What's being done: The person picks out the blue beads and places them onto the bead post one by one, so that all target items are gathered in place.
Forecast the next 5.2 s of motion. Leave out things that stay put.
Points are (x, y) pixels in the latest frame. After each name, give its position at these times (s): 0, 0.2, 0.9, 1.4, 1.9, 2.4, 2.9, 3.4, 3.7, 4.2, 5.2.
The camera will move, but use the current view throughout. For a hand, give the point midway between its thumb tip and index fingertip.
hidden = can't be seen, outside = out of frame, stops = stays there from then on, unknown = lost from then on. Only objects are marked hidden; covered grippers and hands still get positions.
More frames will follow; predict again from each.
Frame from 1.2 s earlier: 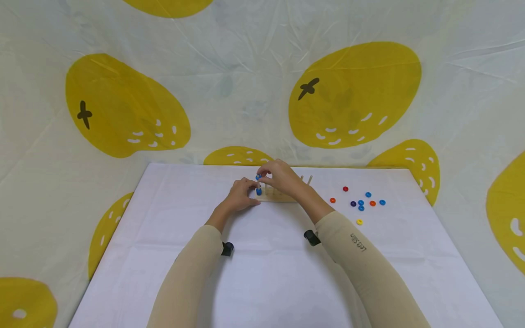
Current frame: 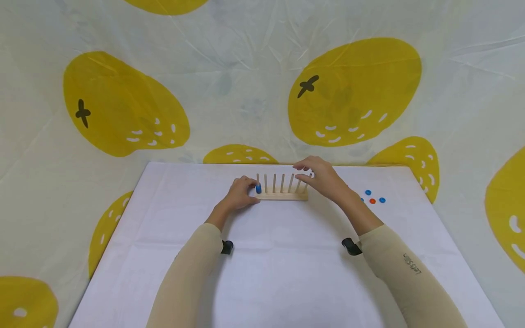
blue bead: (361, 206) (361, 206) (361, 206) (361, 206) (361, 206) (361, 207) (362, 206) (352, 195) (339, 183) (313, 170) (265, 170)
right hand: (300, 173) (315, 175) (356, 191) (365, 204) (366, 208) (366, 210) (368, 209) (358, 198) (344, 186) (318, 172) (269, 173)

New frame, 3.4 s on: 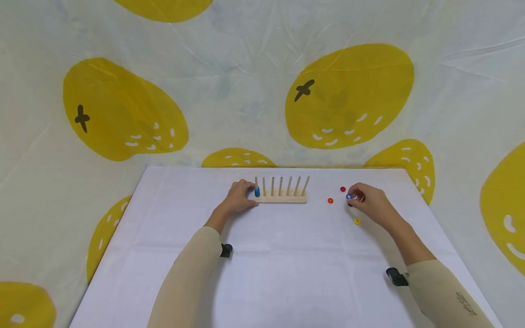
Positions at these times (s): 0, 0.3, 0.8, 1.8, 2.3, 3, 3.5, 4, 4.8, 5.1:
blue bead: (349, 197) (336, 184) (311, 172) (263, 172) (256, 175) (256, 178) (257, 188) stops
right hand: (355, 199) (341, 188) (315, 174) (267, 175) (260, 177) (260, 180) (264, 178) (282, 176) (347, 186) (359, 193)

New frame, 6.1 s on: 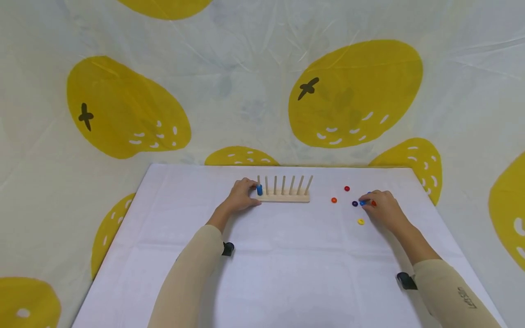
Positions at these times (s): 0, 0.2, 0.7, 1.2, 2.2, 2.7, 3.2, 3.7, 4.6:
blue bead: (363, 202) (363, 202) (362, 199) (348, 189) (293, 171) (271, 170) (259, 173) (259, 176) (259, 185)
right hand: (367, 205) (368, 205) (366, 201) (353, 191) (297, 172) (275, 172) (263, 175) stops

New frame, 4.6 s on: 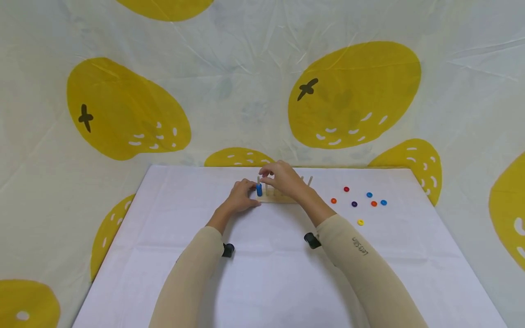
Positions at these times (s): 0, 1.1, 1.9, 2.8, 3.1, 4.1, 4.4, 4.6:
blue bead: (369, 194) (369, 194) hidden (369, 194) (369, 193) (362, 190) (351, 186) (342, 183)
right hand: (265, 179) (315, 172) (371, 185) (375, 196) (374, 197) (367, 193) (357, 188) (348, 185)

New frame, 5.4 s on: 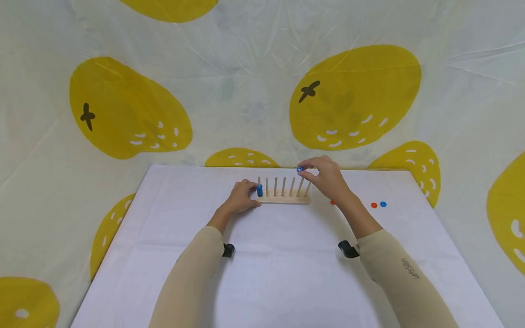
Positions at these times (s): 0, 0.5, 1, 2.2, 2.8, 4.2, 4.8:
blue bead: (299, 169) (273, 171) (261, 176) (259, 184) stops
right hand: (304, 171) (278, 172) (266, 177) (265, 179) (284, 175) (382, 191) (388, 203)

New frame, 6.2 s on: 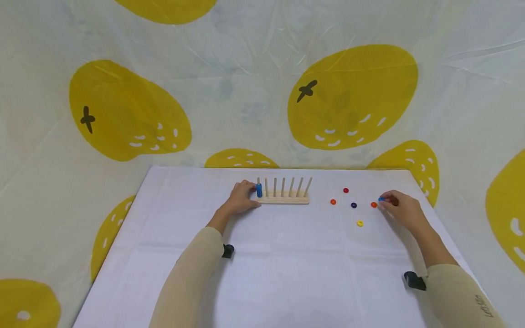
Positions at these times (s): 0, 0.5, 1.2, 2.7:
blue bead: (381, 199) (363, 187) (326, 167) (262, 177)
right hand: (386, 202) (368, 190) (331, 170) (268, 179)

